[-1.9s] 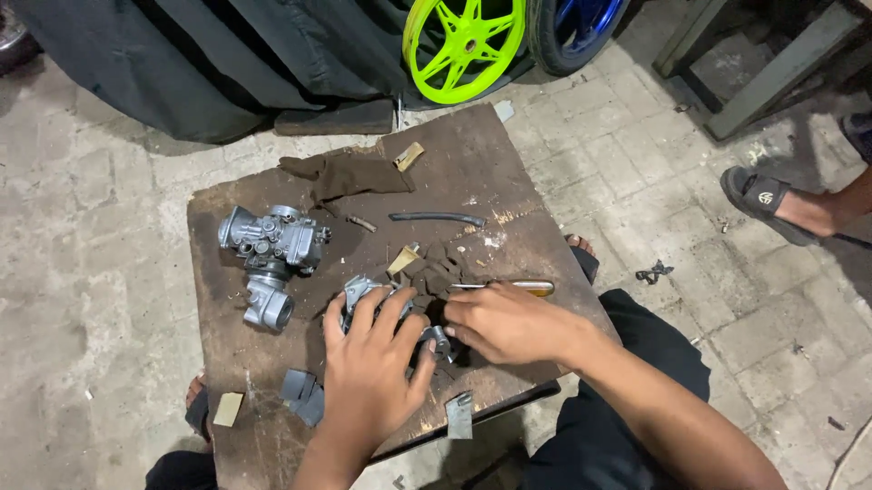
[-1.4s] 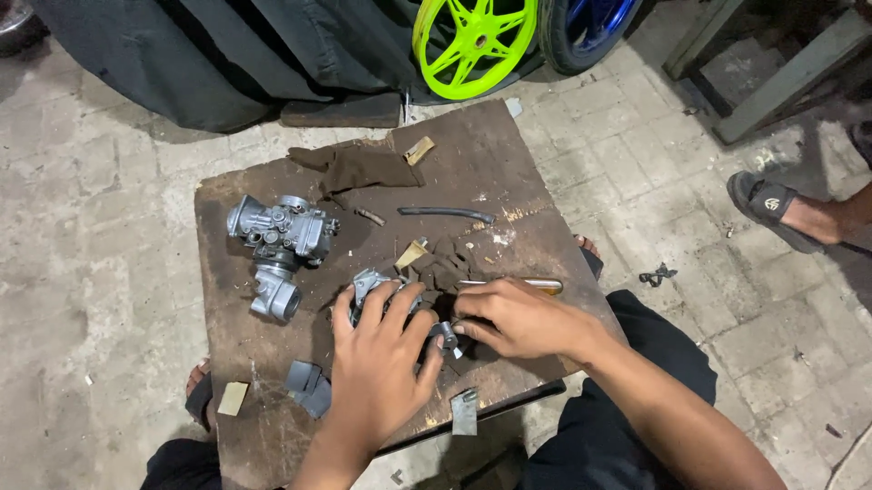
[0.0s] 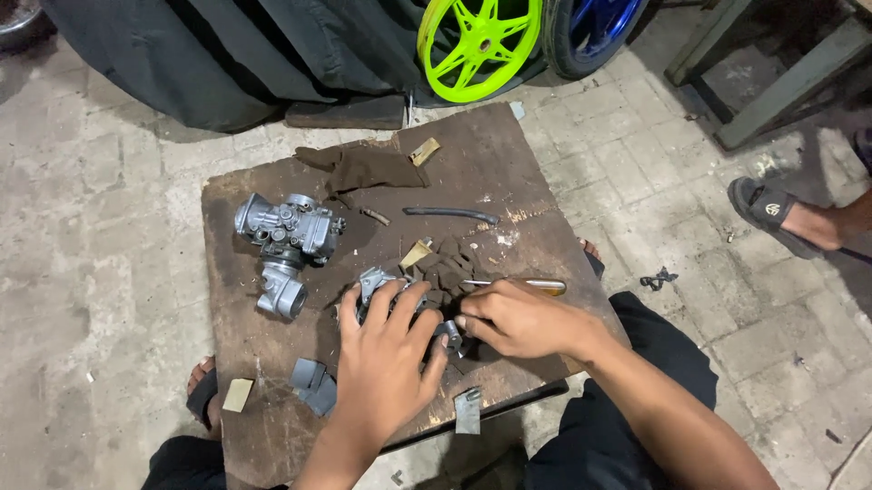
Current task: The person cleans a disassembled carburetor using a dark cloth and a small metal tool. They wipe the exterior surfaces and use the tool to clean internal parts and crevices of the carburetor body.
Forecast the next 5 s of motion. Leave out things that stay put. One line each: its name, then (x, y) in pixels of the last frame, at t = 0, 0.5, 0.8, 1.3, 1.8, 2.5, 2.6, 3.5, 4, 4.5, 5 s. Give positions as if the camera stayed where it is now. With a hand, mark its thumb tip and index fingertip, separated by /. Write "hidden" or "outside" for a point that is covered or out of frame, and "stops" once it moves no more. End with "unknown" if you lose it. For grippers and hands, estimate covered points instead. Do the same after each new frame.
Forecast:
right hand: (467, 323)/(489, 330) (474, 332)/(470, 331) (469, 331)/(468, 322) (468, 328)/(478, 328) (475, 331)/(467, 332) (474, 332)/(475, 330) (476, 334)/(476, 330) (466, 328)/(484, 332) (474, 332)/(483, 331) (475, 335)/(473, 330) (466, 328)/(486, 336)

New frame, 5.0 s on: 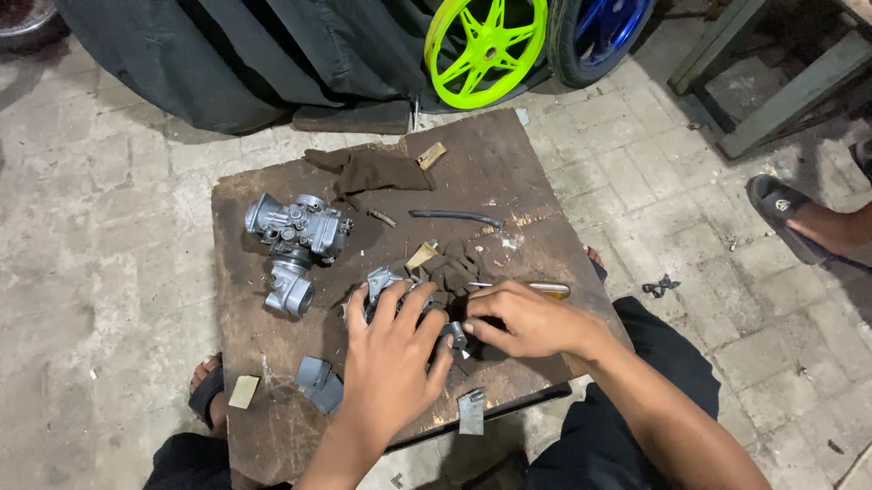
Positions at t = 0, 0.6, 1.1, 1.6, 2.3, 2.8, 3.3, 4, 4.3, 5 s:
silver carburetor with intake elbow: (401, 309) (401, 308) (400, 308) (402, 308) (402, 308) (402, 309) (401, 307) (398, 313) (399, 318) (390, 329)
left hand: (447, 340)/(437, 324) (446, 339)/(436, 325) (445, 340)/(436, 324) (446, 338)/(437, 324) (447, 339)/(436, 323) (447, 338)/(438, 322) (444, 338)/(435, 323) (461, 351)/(430, 323) (459, 356)/(429, 328) (438, 369)/(414, 310)
right hand: (470, 327)/(490, 335) (476, 328)/(497, 334) (475, 332)/(483, 329) (474, 331)/(492, 336) (474, 324)/(499, 334) (476, 333)/(492, 334) (472, 326)/(497, 330) (480, 333)/(468, 326) (473, 334)/(470, 332) (479, 338)/(480, 331)

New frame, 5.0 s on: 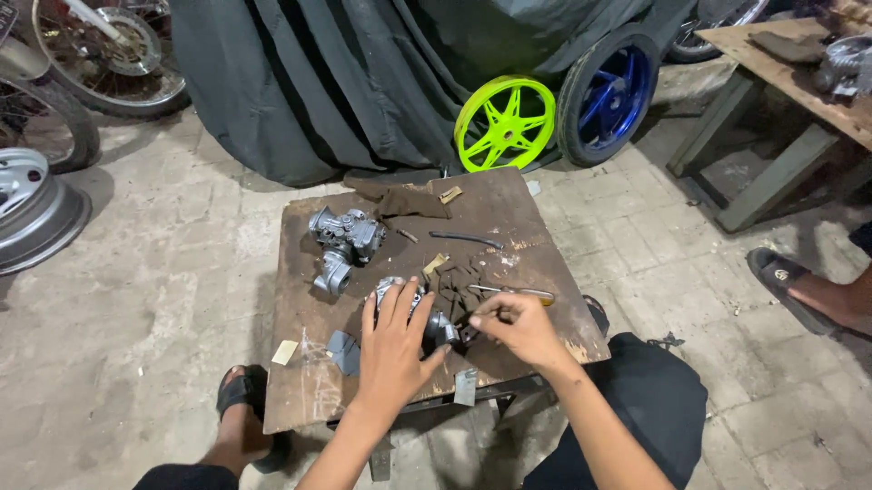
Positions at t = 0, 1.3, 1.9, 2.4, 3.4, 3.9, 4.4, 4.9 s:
silver carburetor with intake elbow: (409, 310) (396, 327) stops
small folded sandpaper piece: (469, 324) (446, 343) (445, 342) (452, 358) (452, 357) (449, 363) stops
left hand: (443, 349)/(428, 295) (424, 366)/(416, 324) (428, 370)/(417, 327) (429, 370)/(421, 325) (431, 372)/(418, 326) stops
right hand: (476, 325)/(477, 321) (451, 345)/(451, 345) (454, 347)/(454, 347) (459, 363)/(452, 351) (460, 358)/(455, 349) (454, 369)/(456, 363) (450, 367)/(448, 360) (450, 367)/(447, 360)

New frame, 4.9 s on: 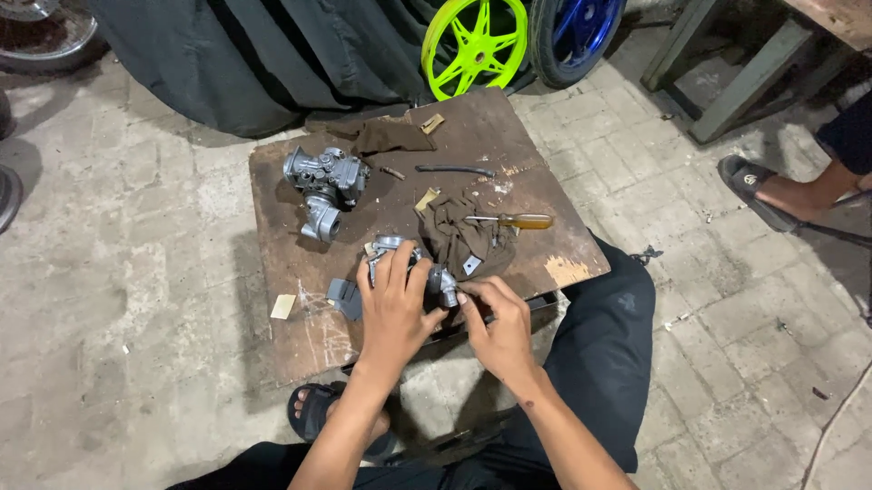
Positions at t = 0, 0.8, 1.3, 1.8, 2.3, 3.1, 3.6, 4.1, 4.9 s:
right hand: (463, 294)/(458, 288) (465, 293)/(458, 284) (465, 299)/(460, 286) (470, 296)/(462, 288) (474, 297)/(468, 292) (469, 293)/(464, 289) (461, 285)/(470, 289) (462, 286)/(469, 291) (460, 274)/(476, 295)

